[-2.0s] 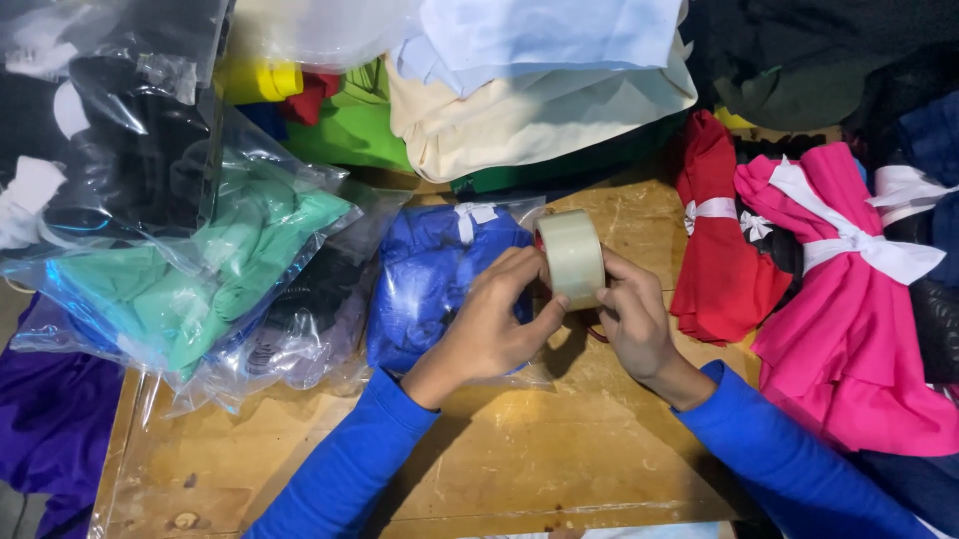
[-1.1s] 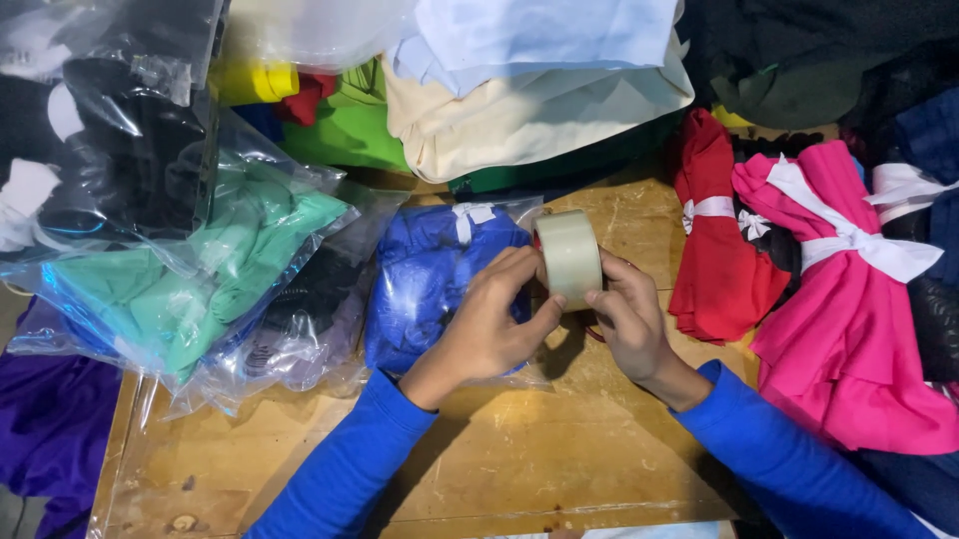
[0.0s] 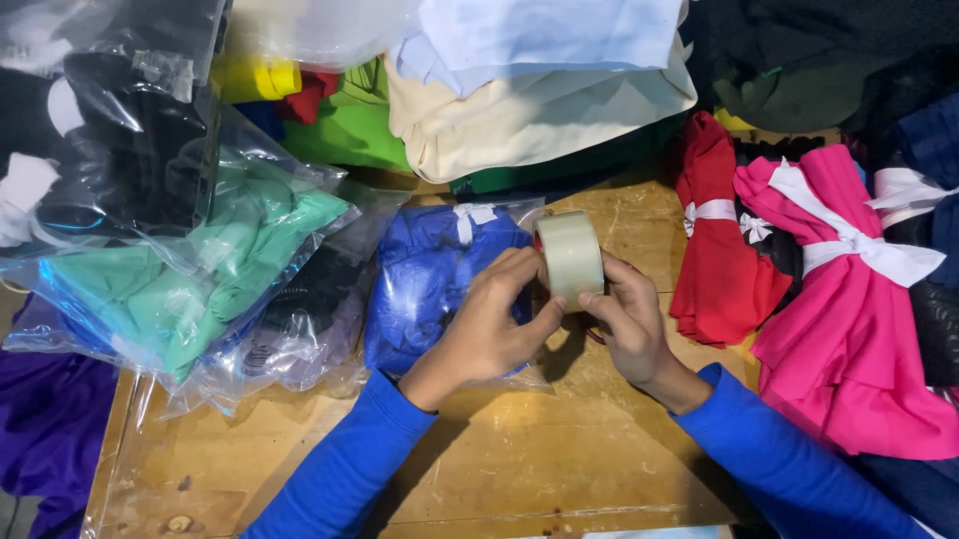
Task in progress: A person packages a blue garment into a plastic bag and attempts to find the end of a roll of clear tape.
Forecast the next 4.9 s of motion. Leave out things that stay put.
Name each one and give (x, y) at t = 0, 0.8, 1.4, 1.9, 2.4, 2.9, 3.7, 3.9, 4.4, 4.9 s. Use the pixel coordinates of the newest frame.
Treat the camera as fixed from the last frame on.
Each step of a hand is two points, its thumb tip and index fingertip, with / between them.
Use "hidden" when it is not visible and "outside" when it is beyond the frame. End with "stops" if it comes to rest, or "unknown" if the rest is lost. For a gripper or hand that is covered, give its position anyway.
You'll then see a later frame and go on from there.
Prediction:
roll of clear tape: (571, 260) (567, 252) (561, 252) (606, 240) (613, 237) (614, 239) (603, 245) (602, 243) (600, 237) (574, 259)
left hand: (559, 302)/(545, 304) (534, 266)/(561, 257) (548, 294)/(548, 262) (555, 289)/(538, 256) (571, 302)/(568, 291) (563, 302)/(568, 290) (553, 302)/(555, 294) (549, 301)/(553, 295) (532, 265)/(522, 254) (552, 294)/(549, 269)
right hand: (581, 300)/(563, 273) (548, 301)/(553, 256) (544, 294)/(548, 279) (566, 287)/(586, 298) (570, 279)/(586, 291) (568, 279)/(574, 282) (571, 297)/(570, 287) (571, 299)/(571, 283) (576, 285)/(581, 284) (582, 295)/(567, 258)

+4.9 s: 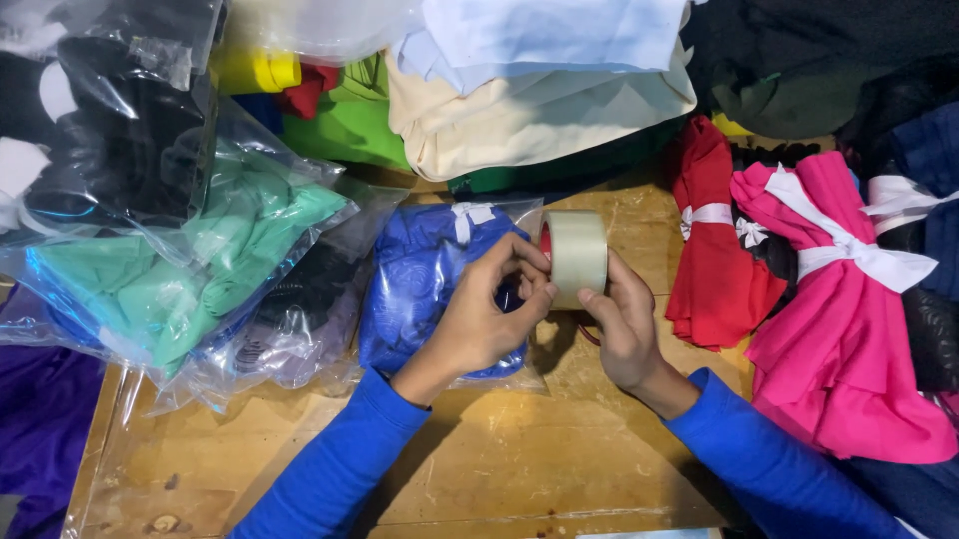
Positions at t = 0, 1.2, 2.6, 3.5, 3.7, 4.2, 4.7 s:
left hand: (551, 294)/(548, 268) (565, 319)/(555, 298) (559, 319)/(559, 300) stops
right hand: (581, 295)/(566, 258) (577, 307)/(560, 283) (560, 320)/(557, 283) (554, 320)/(555, 285) (555, 322)/(554, 285) (566, 320)/(553, 281) (568, 313)/(556, 281)

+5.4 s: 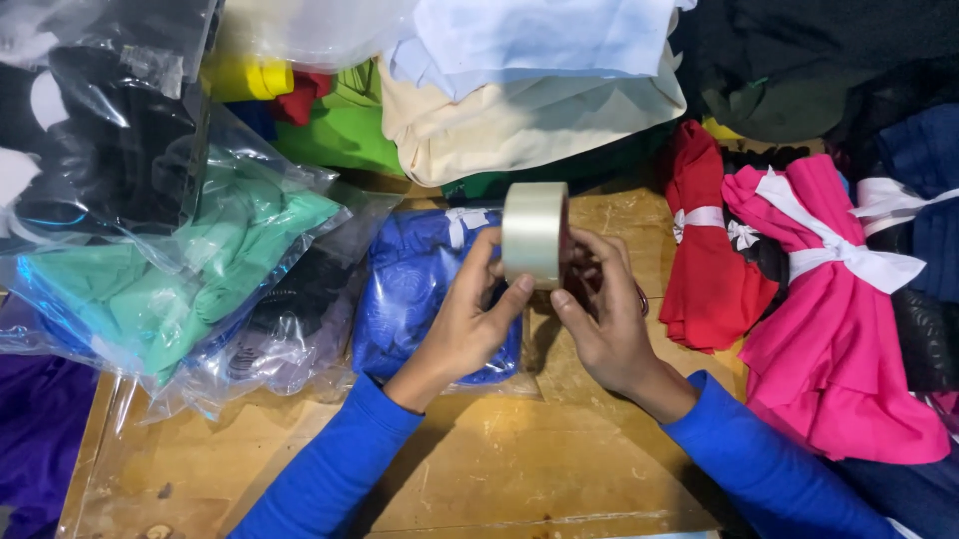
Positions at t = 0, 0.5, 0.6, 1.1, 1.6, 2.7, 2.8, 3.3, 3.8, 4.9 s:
roll of clear tape: (535, 235) (539, 241) (537, 239) (541, 236) (545, 238) (549, 255) (548, 256) (549, 246) (572, 244) (602, 253)
left hand: (531, 281)/(538, 239) (526, 295)/(532, 223) (528, 294)/(532, 215) (531, 287)/(528, 207) (535, 289)/(529, 207) (535, 309)/(546, 235) (528, 306)/(546, 232) (543, 299)/(550, 237) (528, 303)/(517, 201) (548, 311)/(555, 302)
right hand: (558, 292)/(568, 232) (554, 284)/(555, 269) (554, 279)/(556, 268) (574, 271)/(564, 271) (576, 272)/(570, 272) (555, 318)/(548, 271) (545, 313)/(544, 272) (544, 307)/(554, 306) (548, 296)/(555, 304) (567, 291)/(578, 289)

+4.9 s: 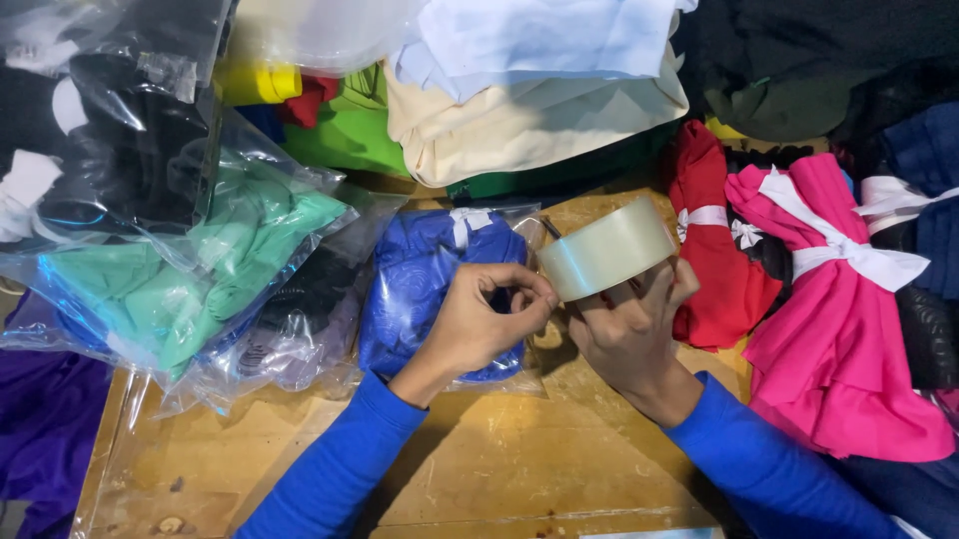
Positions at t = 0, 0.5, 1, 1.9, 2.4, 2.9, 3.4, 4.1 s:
roll of clear tape: (605, 250) (598, 253) (598, 249) (610, 241) (597, 243) (599, 235) (597, 234) (589, 233)
left hand: (552, 308)/(559, 299) (548, 313)/(552, 304) (549, 292)/(555, 299) (557, 299)/(562, 286) (547, 309)/(552, 296) (535, 289)/(539, 282) (556, 291)/(560, 287) (551, 296)/(555, 290)
right hand: (570, 288)/(581, 286) (572, 295)/(582, 297) (569, 300)/(576, 295) (594, 291)/(585, 278) (598, 298)/(590, 307) (570, 281)/(579, 288) (578, 294)/(574, 278) (586, 297)/(579, 286)

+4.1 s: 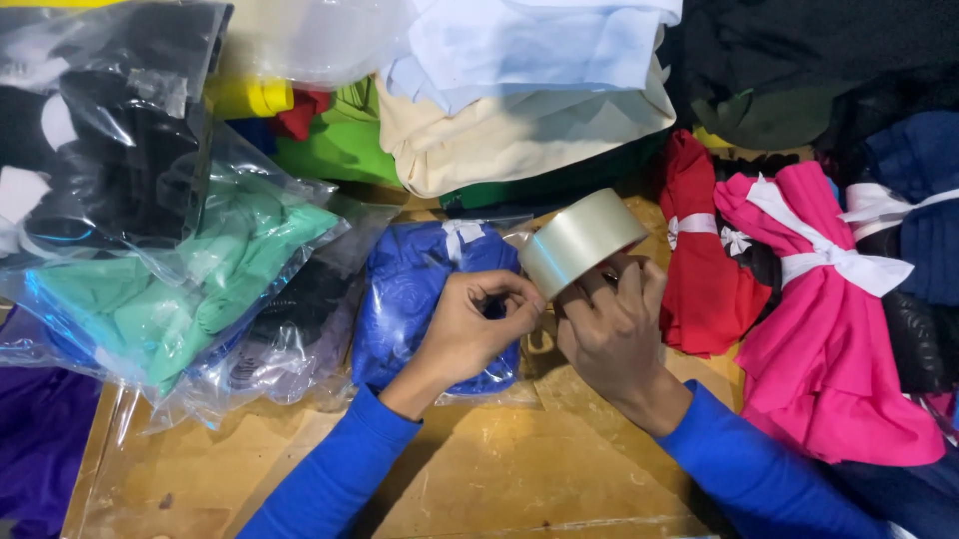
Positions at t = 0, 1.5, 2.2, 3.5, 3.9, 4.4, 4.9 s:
roll of clear tape: (581, 244) (579, 245) (586, 250) (530, 259) (528, 247) stops
left hand: (544, 307)/(548, 301) (548, 311)/(550, 299) (525, 303)/(528, 301) (532, 295)/(530, 223) (521, 286)/(509, 212) (526, 289)/(508, 215) (528, 290)/(509, 217)
right hand: (579, 308)/(572, 296) (588, 305)/(572, 300) (568, 302)/(570, 307) (550, 288)/(544, 293) (555, 281)/(552, 279) (555, 280)/(559, 277) (562, 280)/(562, 281)

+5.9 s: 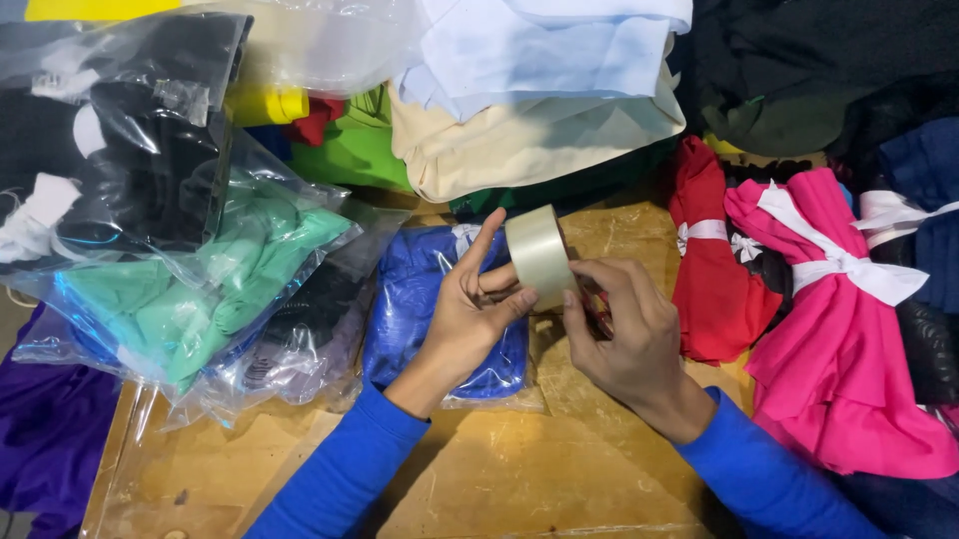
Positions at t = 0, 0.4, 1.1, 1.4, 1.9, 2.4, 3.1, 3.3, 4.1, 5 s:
roll of clear tape: (541, 258) (525, 243) (529, 242) (530, 243) (536, 244) (533, 243) (531, 243) (528, 243) (546, 251) (570, 274)
left hand: (534, 296)/(495, 212) (545, 305)/(467, 203) (547, 306)/(490, 198) (548, 311)/(499, 201) (556, 312)/(498, 206) (555, 306)/(489, 201) (549, 309)/(500, 204) (550, 308)/(499, 208) (529, 286)/(492, 209) (541, 297)/(557, 253)
right hand: (573, 289)/(576, 265) (565, 288)/(581, 273) (573, 288)/(568, 283) (573, 290)/(565, 288) (576, 291)/(566, 289) (584, 289)/(571, 290) (574, 291)/(566, 285) (571, 287)/(561, 283) (577, 302)/(586, 276) (587, 290)/(582, 282)

